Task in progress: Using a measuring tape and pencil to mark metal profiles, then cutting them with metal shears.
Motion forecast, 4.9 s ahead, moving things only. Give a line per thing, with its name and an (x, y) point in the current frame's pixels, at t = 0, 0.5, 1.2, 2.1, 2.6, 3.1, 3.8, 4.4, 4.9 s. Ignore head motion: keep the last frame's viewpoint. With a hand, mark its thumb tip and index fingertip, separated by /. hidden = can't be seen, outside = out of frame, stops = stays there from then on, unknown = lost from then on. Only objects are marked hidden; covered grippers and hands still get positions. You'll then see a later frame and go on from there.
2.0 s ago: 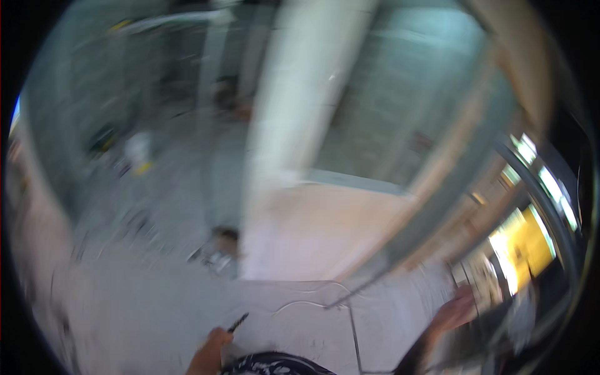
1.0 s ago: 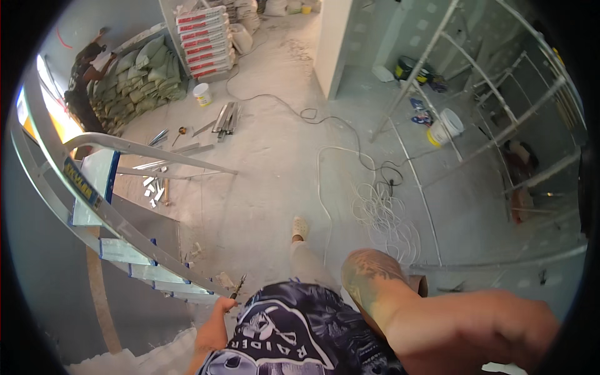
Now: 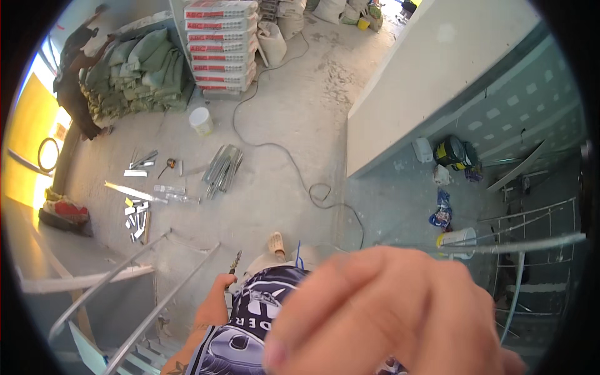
yellow-handled metal shears: (233, 266) (238, 196) (251, 158) (261, 108) (211, 124) (185, 152) (204, 185) (201, 189) (201, 189)
steel try square: (175, 196) (175, 196) (175, 196) (175, 196) (175, 196) (175, 196) (175, 196) (175, 196) (185, 177)
left hand: (237, 279)/(232, 283) (242, 211)/(236, 216) (258, 161)/(257, 170) (273, 106)/(275, 107) (228, 115)/(228, 121) (197, 137)/(200, 141) (215, 175)/(217, 179) (199, 179)/(198, 181) (201, 180)/(200, 181)
right hand: outside (450, 19)/(456, 24) outside (164, 17)/(164, 21) (92, 33)/(90, 34) (107, 136)/(107, 143) (151, 157)/(149, 166) (157, 153)/(155, 159) (158, 150)/(156, 157)

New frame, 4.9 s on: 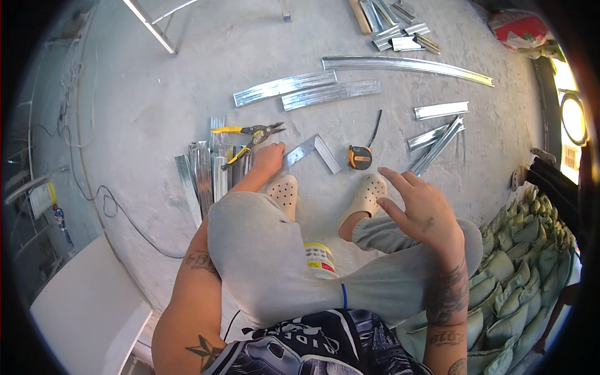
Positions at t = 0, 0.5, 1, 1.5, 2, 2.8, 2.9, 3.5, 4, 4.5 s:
steel try square: (307, 148) (316, 149) (320, 146) stops
orange and black tape measure: (360, 157) (360, 157) (360, 157) (356, 157) (364, 135) (512, 331) (441, 371) (403, 341) (481, 254) (465, 261)
short galvanized metal profile: (331, 95) (331, 95) (331, 95) (333, 92) (200, 69) (335, 274) (341, 281) (324, 297) (334, 257) (337, 261)
left hand: (278, 155)/(280, 152) (290, 160)/(288, 150) (289, 163)/(289, 161) (296, 110)/(296, 96) (146, 130)/(133, 106) (246, 273)/(243, 254) (261, 280)/(255, 261) (300, 332)/(288, 324) (227, 257)/(226, 246) (224, 253)/(214, 242)
right hand: (387, 201)/(389, 171) (387, 210)/(389, 175) (386, 210)/(387, 175) (352, 170)/(359, 151) (358, 147)/(368, 125) (499, 366)/(535, 301) outside/(449, 362) (402, 345)/(402, 327) (474, 251)/(476, 243) (449, 251)/(452, 243)

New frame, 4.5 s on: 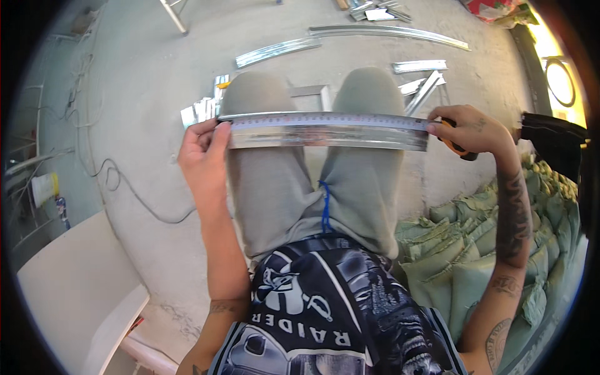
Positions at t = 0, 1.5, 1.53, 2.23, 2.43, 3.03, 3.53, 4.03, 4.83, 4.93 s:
orange and black tape measure: (457, 142) (455, 157) stops
short yellow pencil: hidden hidden hidden (202, 200) (201, 175) (260, 141) (263, 142) (263, 142) (253, 149) hidden
left hand: (223, 124)/(216, 121) (199, 176)/(198, 165) (197, 177)/(195, 165) (215, 191)/(212, 190) (215, 172)/(216, 170) (268, 139)/(268, 135) (273, 138)/(271, 135) (273, 138)/(271, 135) (244, 139)/(246, 138) (244, 118)/(250, 119)

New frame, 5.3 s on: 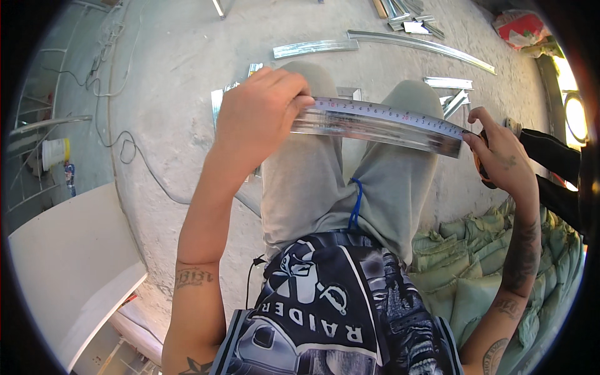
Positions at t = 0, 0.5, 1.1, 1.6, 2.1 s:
orange and black tape measure: (485, 167) (473, 170) (475, 155) (474, 159) (461, 159)
short galvanized metal profile: (367, 128) (362, 130) (361, 130) (362, 131) (352, 129)
left hand: (306, 102)/(301, 96) (300, 106)/(295, 103) (302, 105)/(298, 101) (301, 106)/(296, 97) (262, 111)/(258, 81)
right hand: (470, 136)/(474, 121) (453, 132)/(455, 125) (446, 134)/(455, 132) (444, 136)/(452, 134) (433, 135)/(447, 135)

